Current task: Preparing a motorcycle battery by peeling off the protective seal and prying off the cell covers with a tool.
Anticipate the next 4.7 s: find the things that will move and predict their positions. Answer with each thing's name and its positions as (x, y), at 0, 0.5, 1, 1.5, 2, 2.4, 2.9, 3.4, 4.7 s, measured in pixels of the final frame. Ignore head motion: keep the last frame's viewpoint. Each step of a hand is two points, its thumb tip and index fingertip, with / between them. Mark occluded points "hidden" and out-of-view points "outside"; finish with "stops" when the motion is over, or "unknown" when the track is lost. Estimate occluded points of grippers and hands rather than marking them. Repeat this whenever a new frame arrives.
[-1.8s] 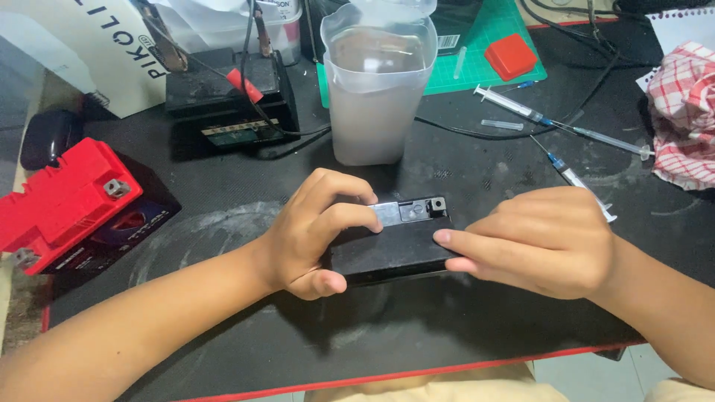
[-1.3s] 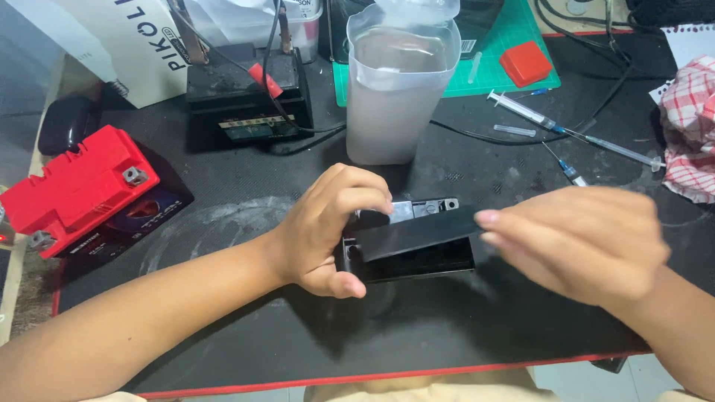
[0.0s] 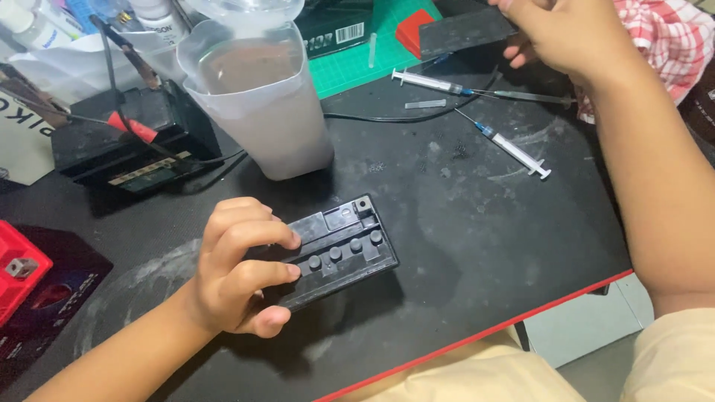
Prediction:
flat black plastic battery cover strip: (467, 31) (392, 143) (385, 156) (384, 154) (379, 140) (376, 138) stops
right hand: (499, 1)/(494, 7) (411, 104)/(405, 115) (407, 157)/(407, 139) (414, 165)/(403, 138) (409, 147)/(399, 126) (406, 144)/(398, 122) (401, 140)/(391, 123) (401, 140)/(388, 128) (439, 93)/(434, 83)

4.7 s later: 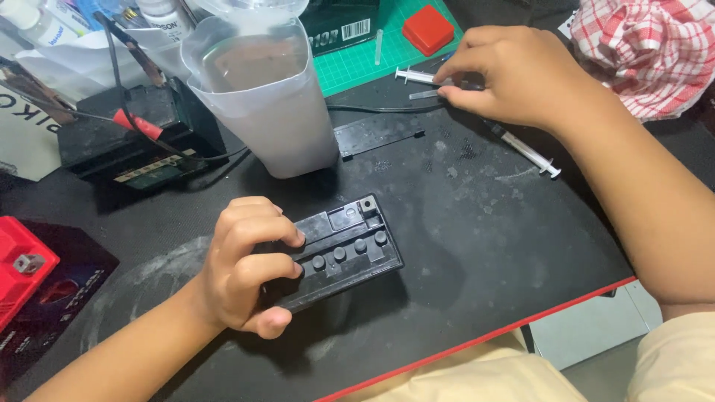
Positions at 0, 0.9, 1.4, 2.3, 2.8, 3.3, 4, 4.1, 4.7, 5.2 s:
small black rubber cell cap: hidden (294, 272) (294, 272) hidden hidden hidden hidden hidden (292, 182) (243, 228)
left hand: (283, 316)/(291, 268) (242, 325)/(278, 220) (263, 179)/(284, 209) (261, 177)/(291, 206) (258, 177)/(288, 206) (261, 178)/(288, 206) (260, 179)/(290, 206) (261, 179)/(291, 205) (265, 188)/(273, 172) (238, 226)/(243, 208)
right hand: (448, 89)/(443, 79) (494, 127)/(512, 118) (352, 266)/(336, 259) (324, 246)/(349, 260) (319, 269)/(333, 274) (316, 270)/(323, 268) (332, 262)/(341, 270) (323, 269)/(341, 264) (315, 171)/(326, 163) (255, 214)/(264, 206)

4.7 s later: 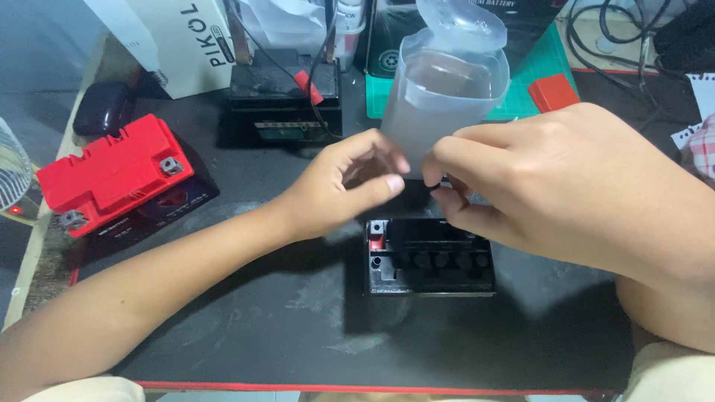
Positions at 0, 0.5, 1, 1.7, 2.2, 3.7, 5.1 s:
flat black plastic battery cover strip: (480, 167) (480, 167) (480, 167) (504, 178) (363, 218) (295, 170) (287, 172)
small black rubber cell cap: (432, 185) (384, 208) (321, 167) hidden hidden hidden (252, 153)
left hand: (395, 181)/(404, 169) (377, 205)/(383, 191) (321, 172)/(320, 162) (229, 135)/(246, 169) (237, 131)/(222, 123) (229, 148)/(239, 171) (362, 306)/(368, 222)
right hand: (453, 183)/(468, 181) (397, 200)/(412, 197) (552, 125)/(572, 103) (558, 191)/(555, 186) (434, 237)/(440, 228) (310, 210)/(343, 194) (446, 261)/(429, 248)

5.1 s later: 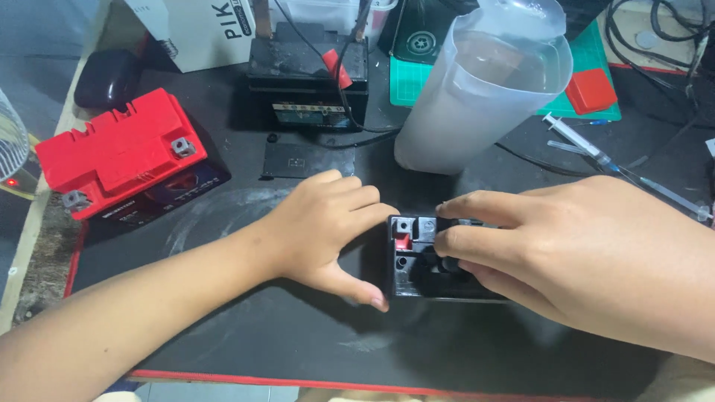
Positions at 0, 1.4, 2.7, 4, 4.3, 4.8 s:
left hand: (384, 309)/(391, 219) (386, 308)/(380, 222) (385, 306)/(381, 220) (360, 254)/(366, 267) (400, 281)/(402, 297) (391, 265)/(393, 243)
right hand: (478, 267)/(460, 252) (482, 281)/(470, 265) (532, 233)/(530, 223) (482, 316)/(503, 317) (471, 314)/(473, 311) (473, 323)/(443, 289)

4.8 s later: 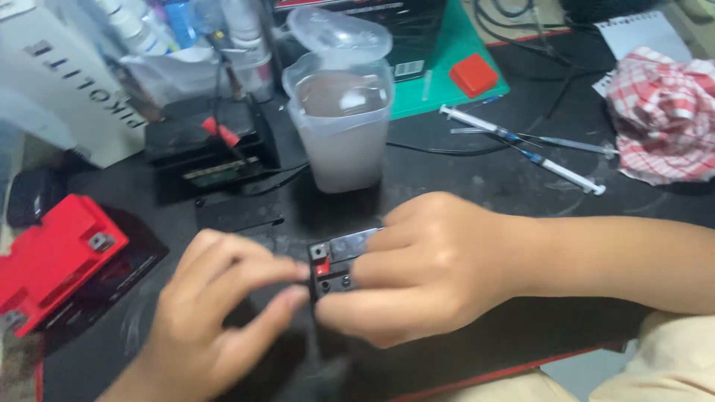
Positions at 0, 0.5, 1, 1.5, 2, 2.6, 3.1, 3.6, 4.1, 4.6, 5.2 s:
left hand: (301, 292)/(299, 272) (193, 206)/(199, 208) (208, 195)/(212, 192) (240, 212)/(236, 208) (361, 275)/(356, 271) (371, 264)/(363, 287) (381, 274)/(381, 288) (381, 284)/(377, 289) (381, 282)/(377, 289) (316, 233)/(309, 262) (195, 201)/(211, 212)
right hand: (354, 328)/(335, 303) (440, 242)/(429, 229) (455, 231)/(428, 194) (442, 242)/(420, 208) (451, 267)/(417, 205) (459, 260)/(411, 198) (450, 254)/(392, 202) (445, 251)/(388, 207) (445, 252)/(388, 208) (438, 251)/(389, 209) (425, 242)/(388, 218)

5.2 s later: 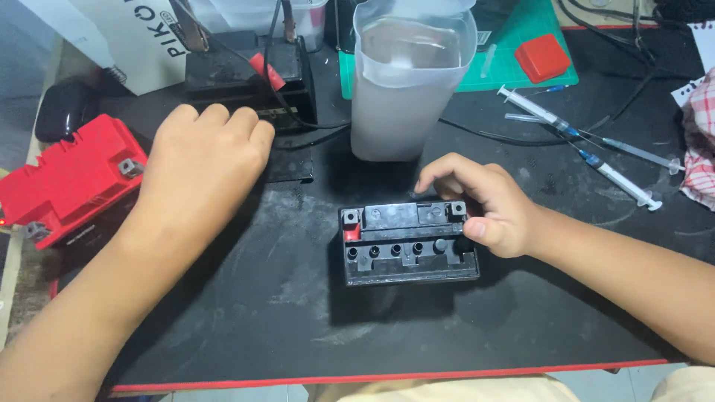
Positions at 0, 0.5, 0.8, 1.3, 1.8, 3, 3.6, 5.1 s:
left hand: (226, 141)/(240, 155) (223, 142)/(238, 150) (221, 141)/(236, 145) (329, 201)/(336, 182) (409, 220)/(419, 241) (478, 327)/(443, 323) (335, 270)/(353, 245) (268, 142)/(264, 140)
right hand: (466, 222)/(423, 192) (463, 220)/(426, 200) (462, 220)/(429, 203) (462, 183)/(423, 205) (449, 177)/(421, 206) (450, 176)/(421, 203) (452, 172)/(424, 197) (453, 164)/(423, 197)

